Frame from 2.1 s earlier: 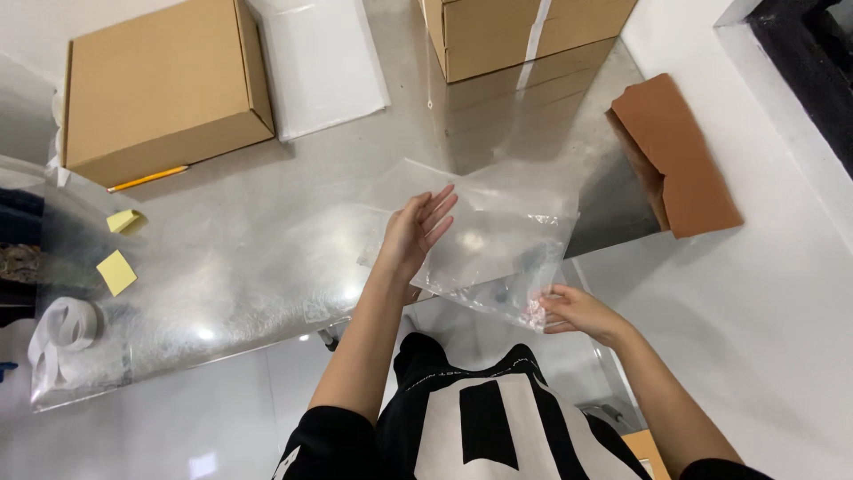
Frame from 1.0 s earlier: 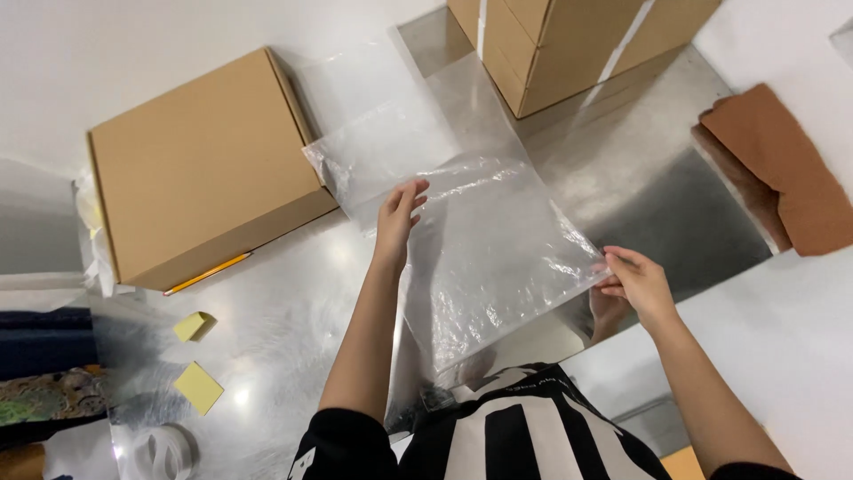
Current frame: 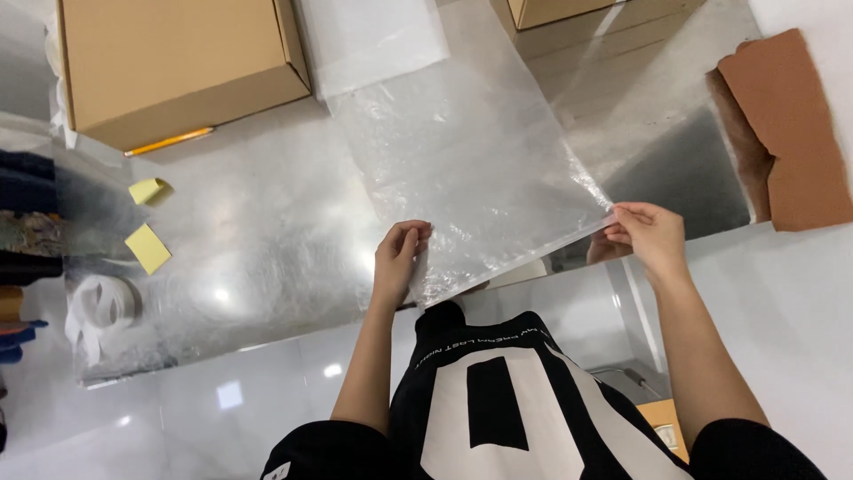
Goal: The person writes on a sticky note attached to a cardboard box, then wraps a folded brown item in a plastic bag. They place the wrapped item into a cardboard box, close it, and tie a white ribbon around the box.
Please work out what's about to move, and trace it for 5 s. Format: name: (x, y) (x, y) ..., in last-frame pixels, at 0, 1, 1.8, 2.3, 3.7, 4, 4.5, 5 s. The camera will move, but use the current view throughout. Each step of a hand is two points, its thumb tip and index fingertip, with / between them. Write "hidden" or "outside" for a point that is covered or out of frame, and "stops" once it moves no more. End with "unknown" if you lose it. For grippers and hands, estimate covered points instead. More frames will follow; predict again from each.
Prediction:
clear plastic bag: (467, 157) (492, 156) (476, 174) (465, 169) (478, 167) (477, 167) (475, 171) (457, 162)
left hand: (414, 231)/(427, 225) (449, 301)/(449, 308) (387, 310)/(391, 317) (374, 308)/(375, 313) (473, 278)/(477, 265) (420, 280)/(421, 273) (410, 268)/(405, 270) (359, 246)/(357, 246)
right hand: (617, 210)/(617, 205) (485, 310)/(482, 310) (443, 298)/(442, 303) (551, 269)/(545, 277) (590, 248)/(580, 255) (586, 247)/(570, 249) (433, 211)/(440, 184) (410, 185)/(427, 137)

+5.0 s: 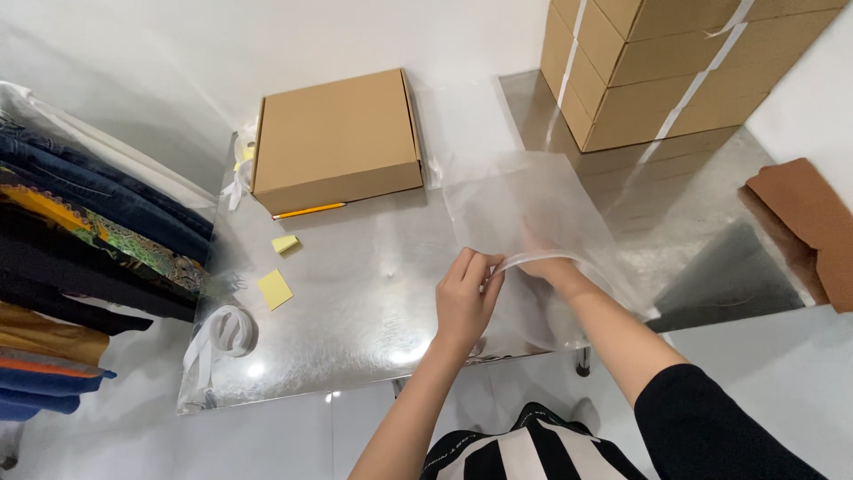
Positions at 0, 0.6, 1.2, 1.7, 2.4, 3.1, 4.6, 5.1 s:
clear plastic bag: (540, 240) (535, 149) (529, 184) (529, 184) (529, 184) (529, 184) (531, 172) (532, 200)
folded brown cloth: (810, 224) (810, 224) (810, 224) (820, 234) (705, 243) (608, 262) (628, 314) (561, 250)
left hand: (495, 268)/(499, 264) (517, 246)/(515, 229) (597, 270)/(596, 243) (705, 259)/(712, 249) (716, 212)/(652, 213) (586, 188)/(586, 214) (518, 274)/(539, 243) (500, 288)/(529, 264)
right hand: (505, 251)/(519, 216) (522, 213)/(542, 160) (817, 253)/(850, 237) (795, 227)/(835, 222) (688, 255)/(688, 234) (614, 261)/(602, 239) (586, 294)/(593, 281) (572, 206)/(557, 230)

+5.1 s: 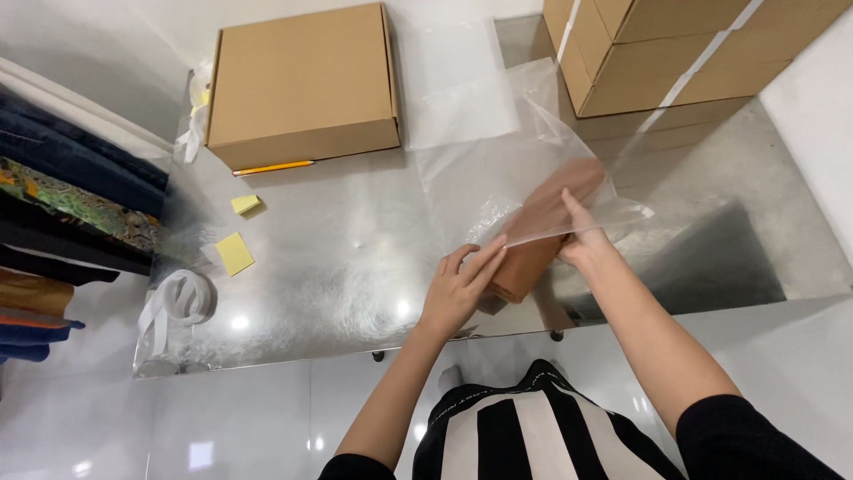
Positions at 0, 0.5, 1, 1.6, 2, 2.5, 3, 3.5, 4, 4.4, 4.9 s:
clear plastic bag: (517, 173) (562, 211) (532, 227) (514, 233) (502, 234) (549, 258) (554, 264) (549, 257) (553, 261) (544, 257) (543, 254)
folded brown cloth: (544, 229) (554, 238) (520, 245) (501, 214) (481, 205) (546, 224) (545, 221) (542, 168) (545, 156) (551, 158) (548, 171)
left hand: (473, 271)/(505, 249) (491, 307)/(520, 294) (425, 280)/(403, 276) (449, 297)/(433, 301) (434, 314)/(416, 307) (467, 307)/(452, 306) (471, 292)/(457, 306) (478, 301)/(458, 314) (462, 301)/(455, 320) (461, 287)/(462, 293) (458, 291)/(460, 296)
right hand: (560, 182)/(543, 205) (590, 207)/(569, 219) (551, 214)/(542, 239) (523, 198)/(523, 219) (506, 189)/(520, 207) (600, 242)/(636, 250) (518, 266)/(523, 240) (517, 211)/(522, 188) (559, 221)/(571, 197) (586, 302)/(606, 278) (614, 410)/(599, 396)

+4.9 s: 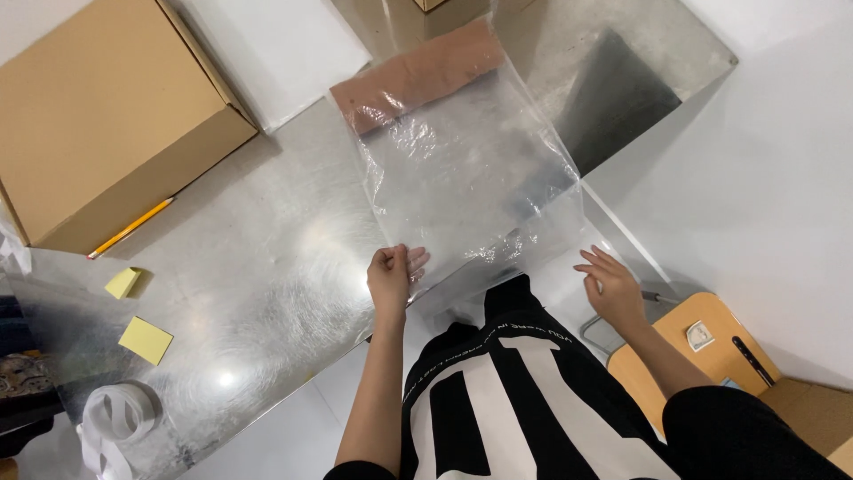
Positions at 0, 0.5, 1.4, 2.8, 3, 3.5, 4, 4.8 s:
clear plastic bag: (464, 167) (460, 176) (455, 167) (456, 136) stops
folded brown cloth: (418, 77) (414, 90) (403, 38) stops
left hand: (401, 247)/(407, 250) (404, 277)/(400, 284) (413, 181)/(396, 155) (445, 219)/(391, 193) (452, 244)/(405, 211) (450, 250)/(415, 218) (450, 252)/(415, 220) (441, 248)/(413, 220)
right hand: (590, 272)/(572, 268) (554, 140)/(554, 112) (465, 153)/(455, 130) (511, 173)/(525, 139) (488, 217)/(501, 178) (537, 226)/(526, 231) (509, 246)/(509, 251) (593, 197)/(596, 204)

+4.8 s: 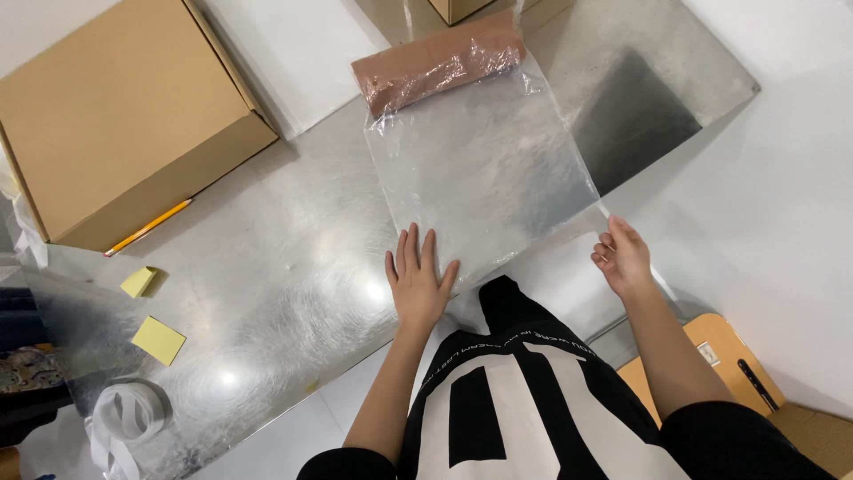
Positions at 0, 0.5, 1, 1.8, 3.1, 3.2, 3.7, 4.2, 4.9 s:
clear plastic bag: (473, 153) (484, 169) (480, 164) (458, 26) (477, 150) (479, 148) (474, 151) (490, 149) (512, 76)
folded brown cloth: (440, 64) (443, 50) (442, 29) outside (468, 96) (467, 95) (465, 104) (489, 106) (515, 46)
left hand: (458, 262)/(431, 231) (393, 190)/(381, 186) (391, 176)/(388, 181) (322, 1)/(334, 20) (382, 208)/(386, 220) (377, 206)/(384, 219) (374, 204)/(382, 208) (374, 195)/(370, 194) (355, 207)/(357, 206)
right hand: (610, 216)/(612, 223) (580, 131)/(580, 123) (562, 105)/(564, 114) outside (562, 113)/(586, 128) (528, 78)/(540, 78) (454, 74)/(477, 87) (506, 97)/(518, 77) (423, 118)/(413, 91)

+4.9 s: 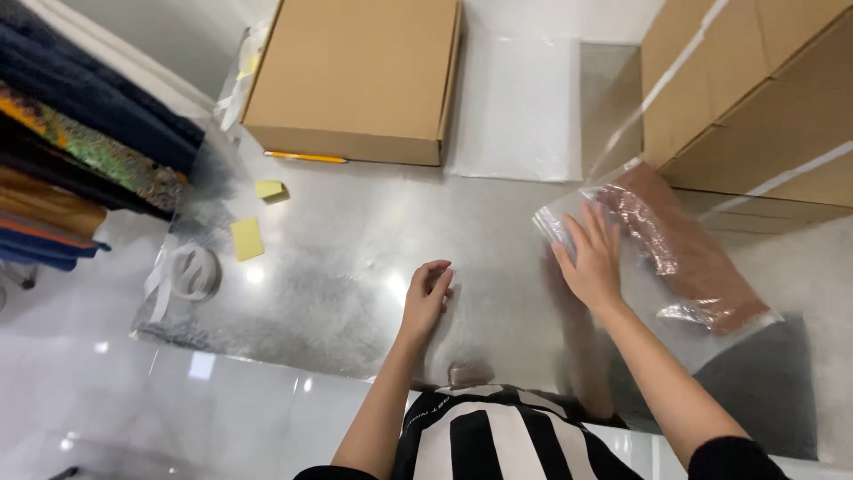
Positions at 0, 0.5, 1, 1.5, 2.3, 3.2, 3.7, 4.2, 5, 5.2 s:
flat cardboard box with hinged lid: (357, 69) (357, 69) (361, 76) (358, 71) (445, 407) outside outside (428, 448) (426, 217) (430, 184)
left hand: (448, 271)/(449, 268) (340, 257)/(355, 251) (343, 265)/(356, 257) (353, 275)/(360, 265) (285, 462)/(317, 429) outside outside (311, 470)/(304, 435) (321, 243)/(310, 212) (324, 234)/(316, 206)
right hand: (555, 244)/(565, 218) (447, 131)/(449, 166) (434, 110)/(446, 152) (481, 124)/(479, 151) (593, 453)/(569, 434) outside outside (636, 415)/(620, 418) (557, 37)/(570, 11) (497, 55)/(530, 15)

